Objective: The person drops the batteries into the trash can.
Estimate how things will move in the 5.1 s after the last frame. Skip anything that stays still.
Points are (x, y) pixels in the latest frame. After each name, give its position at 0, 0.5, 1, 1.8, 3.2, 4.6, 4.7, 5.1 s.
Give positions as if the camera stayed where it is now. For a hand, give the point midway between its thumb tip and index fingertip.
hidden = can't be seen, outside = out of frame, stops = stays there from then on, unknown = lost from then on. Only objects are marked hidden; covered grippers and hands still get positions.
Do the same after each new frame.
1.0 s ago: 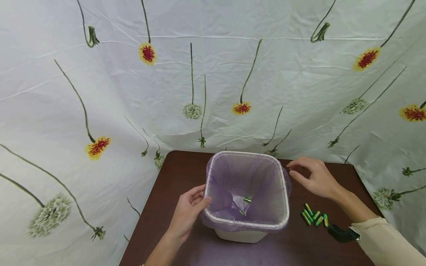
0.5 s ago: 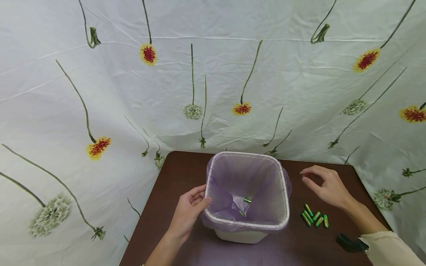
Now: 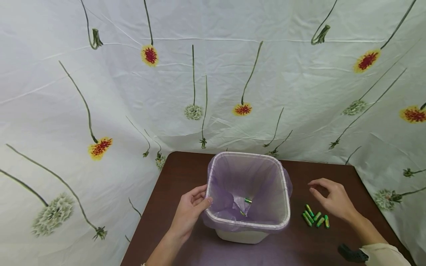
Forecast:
green and gold battery: (327, 221) (327, 221) (327, 221) (328, 221) (323, 195) (287, 161) (282, 160) (264, 157)
right hand: (300, 187) (307, 199) (312, 209) (320, 221) (314, 195) (277, 162) (273, 161) (255, 158)

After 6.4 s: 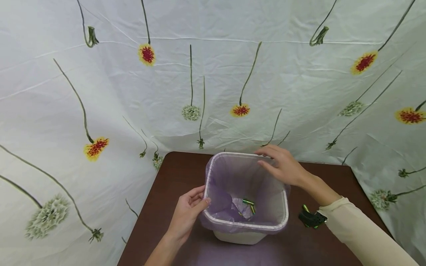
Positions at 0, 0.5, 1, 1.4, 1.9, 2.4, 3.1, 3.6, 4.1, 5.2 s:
green and gold battery: (318, 223) (318, 223) (318, 223) (318, 223) (318, 223) (318, 223) (319, 221) (322, 222) (324, 220) (312, 181)
right hand: (248, 159) (262, 162) (280, 166) (290, 174) (299, 185) (303, 199) (309, 217) (313, 221) (316, 218) (299, 180)

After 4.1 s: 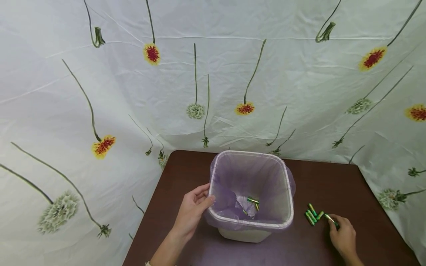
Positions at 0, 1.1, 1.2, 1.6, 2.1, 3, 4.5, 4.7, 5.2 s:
green and gold battery: (330, 219) (317, 180) (314, 177) (299, 165) (274, 155) hidden (242, 207) stops
right hand: (321, 217) (304, 179) (303, 175) (288, 164) (262, 155) (250, 151) (301, 179) (301, 186) (306, 203)

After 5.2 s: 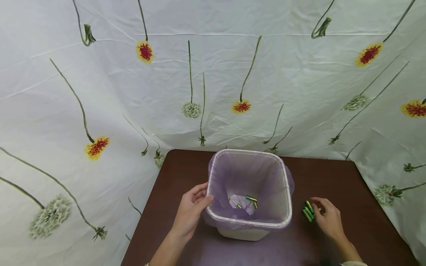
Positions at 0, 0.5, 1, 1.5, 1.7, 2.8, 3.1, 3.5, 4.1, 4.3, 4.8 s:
green and gold battery: (307, 216) (307, 214) (308, 215) (307, 215) (307, 215) (313, 202) (313, 194) (315, 186) (313, 173) (309, 168) (287, 159)
green and gold battery: (309, 212) (309, 212) (309, 212) (309, 212) (309, 212) (300, 216) (297, 218) (295, 220) stops
right hand: (303, 201) (300, 213) (298, 217) (297, 215) (298, 217) (304, 201) (303, 195) (305, 186) (304, 173) (299, 169) (277, 160)

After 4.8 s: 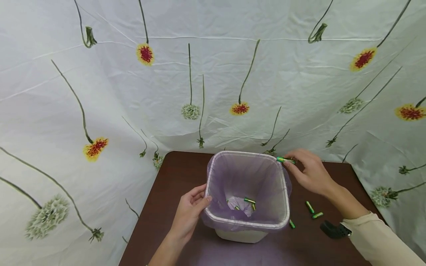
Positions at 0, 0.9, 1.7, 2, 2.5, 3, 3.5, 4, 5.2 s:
green and gold battery: (285, 160) hidden (232, 205) stops
green and gold battery: (292, 224) (292, 224) (292, 224) (292, 224) (292, 224) (292, 224) (292, 224) (292, 224) (303, 221)
right hand: (275, 161) (252, 154) (272, 162) (281, 166) (293, 176) (305, 191) (305, 212) (293, 223) (297, 222)

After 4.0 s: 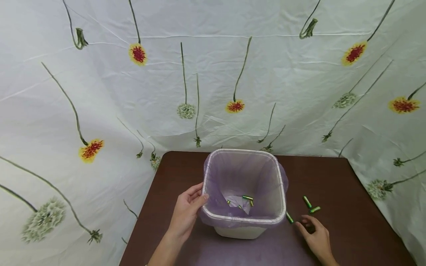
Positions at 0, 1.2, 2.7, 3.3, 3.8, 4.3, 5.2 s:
green and gold battery: (290, 218) (299, 216) (302, 197) (302, 185) (298, 168) (286, 157) (256, 153)
right hand: (290, 219) (295, 217) (298, 199) (301, 187) (297, 170) (285, 160) (255, 155)

